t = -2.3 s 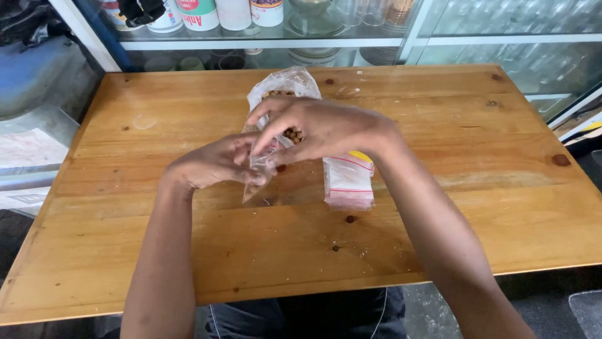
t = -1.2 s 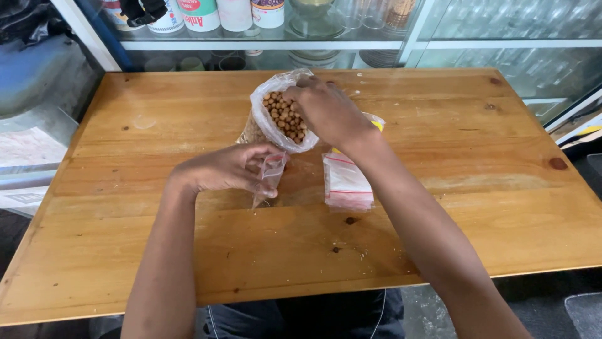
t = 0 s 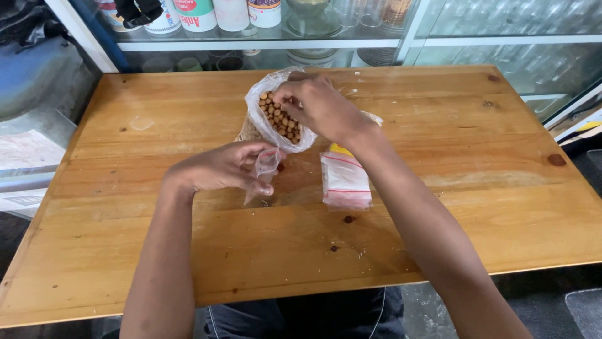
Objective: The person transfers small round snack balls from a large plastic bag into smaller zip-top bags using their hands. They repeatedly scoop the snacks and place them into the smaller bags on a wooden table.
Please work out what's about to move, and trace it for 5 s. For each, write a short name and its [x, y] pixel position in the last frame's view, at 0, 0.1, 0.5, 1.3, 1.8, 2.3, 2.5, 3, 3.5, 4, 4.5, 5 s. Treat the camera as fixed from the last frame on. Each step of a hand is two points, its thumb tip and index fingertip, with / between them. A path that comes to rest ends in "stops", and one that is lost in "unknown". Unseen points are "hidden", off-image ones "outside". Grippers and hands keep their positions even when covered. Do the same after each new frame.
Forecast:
right hand: [282, 107]/[278, 109] [285, 112]/[283, 115] [285, 126]/[278, 127] [271, 120]/[278, 119] [272, 109]/[269, 114] [292, 134]/[298, 134] [287, 127]/[295, 125] [283, 136]/[267, 127] [281, 106]/[282, 111] [289, 86]/[287, 84] [280, 118]/[265, 117] [277, 133]/[265, 127]

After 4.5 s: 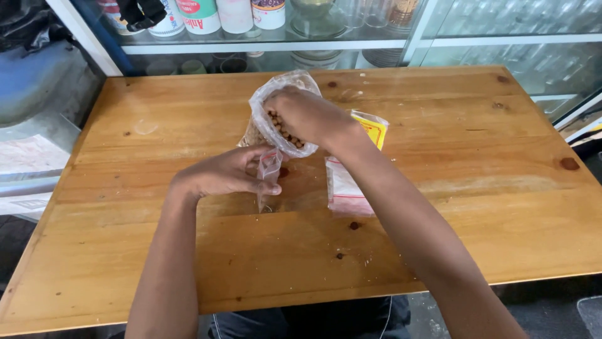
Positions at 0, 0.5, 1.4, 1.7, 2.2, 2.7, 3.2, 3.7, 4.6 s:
right hand: [282, 119]/[267, 119] [280, 134]/[268, 129] [291, 114]/[277, 112] [292, 130]/[287, 122] [293, 116]/[294, 121] [296, 104]/[291, 106] [284, 125]/[292, 125] [265, 158]/[258, 156] [287, 122]/[288, 115]

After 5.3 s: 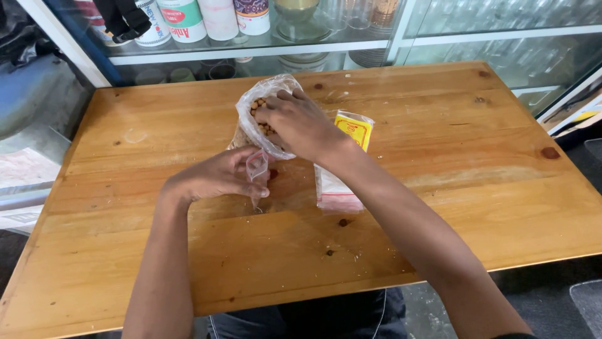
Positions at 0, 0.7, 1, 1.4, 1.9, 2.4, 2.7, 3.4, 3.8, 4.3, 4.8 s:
right hand: [275, 138]/[260, 122] [271, 133]/[261, 125] [280, 113]/[269, 108] [271, 113]/[282, 115] [271, 128]/[259, 116] [273, 125]/[263, 118] [276, 126]/[265, 127] [292, 119]/[287, 122] [285, 126]/[280, 129] [287, 145]/[292, 142] [284, 113]/[269, 109]

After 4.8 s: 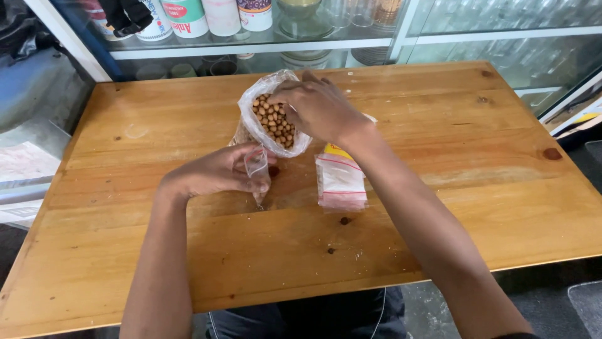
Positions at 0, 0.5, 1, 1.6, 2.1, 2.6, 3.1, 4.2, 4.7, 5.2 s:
small clear zip-top bag: [257, 175] [257, 175] [258, 177] [259, 176] [258, 182] [258, 184] [260, 190] [253, 186] stops
left hand: [274, 197]/[277, 154] [272, 197]/[278, 153] [270, 194]/[279, 153] [267, 198]/[274, 152] [267, 202]/[274, 172] [263, 192]/[266, 166] [274, 209]/[281, 169] [261, 203]/[271, 161] [261, 214]/[276, 168] [264, 209]/[281, 164]
right hand: [287, 110]/[272, 105] [279, 113]/[266, 104] [292, 98]/[274, 102] [250, 129]/[251, 135] [277, 158]/[269, 159] [275, 133]/[260, 129] [275, 121]/[263, 124] [271, 135]/[256, 130] [271, 113]/[262, 124] [260, 135]/[250, 134]

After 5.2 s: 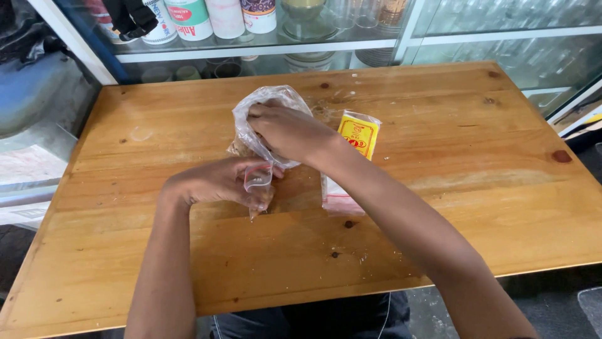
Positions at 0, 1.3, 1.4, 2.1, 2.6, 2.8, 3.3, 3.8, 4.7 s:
left hand: [267, 209]/[284, 164] [274, 217]/[285, 169] [276, 212]/[284, 164] [269, 214]/[284, 171] [269, 211]/[283, 172] [267, 212]/[283, 165] [266, 195]/[283, 168] [256, 194]/[286, 181] [265, 204]/[287, 174]
right hand: [263, 135]/[253, 134] [254, 117]/[246, 115] [256, 116]/[253, 125] [260, 134]/[265, 136] [253, 163]/[254, 166] [276, 174]/[265, 170] [262, 173]/[265, 176] [268, 169]/[266, 178] [282, 140]/[279, 130]

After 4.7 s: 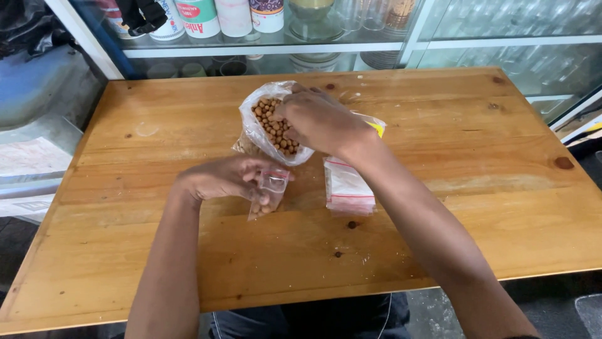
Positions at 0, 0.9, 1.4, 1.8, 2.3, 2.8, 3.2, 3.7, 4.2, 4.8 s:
small clear zip-top bag: [269, 191] [258, 181] [254, 177] [247, 171] [250, 179] [246, 174] [248, 172] [246, 174] stops
left hand: [269, 202]/[291, 173] [268, 202]/[275, 161] [273, 192]/[263, 153] [263, 177]/[257, 152] [279, 194]/[265, 165] [269, 185]/[256, 155] [269, 187]/[259, 155] [270, 183]/[258, 152] [256, 175]/[254, 148] [266, 175]/[261, 155]
right hand: [288, 139]/[285, 129] [290, 125]/[278, 134] [276, 147]/[262, 137] [270, 130]/[257, 118] [248, 169]/[241, 170] [287, 122]/[288, 125] [279, 139]/[264, 130] [287, 101]/[276, 96] [293, 143]/[280, 137] [278, 129]/[275, 132]

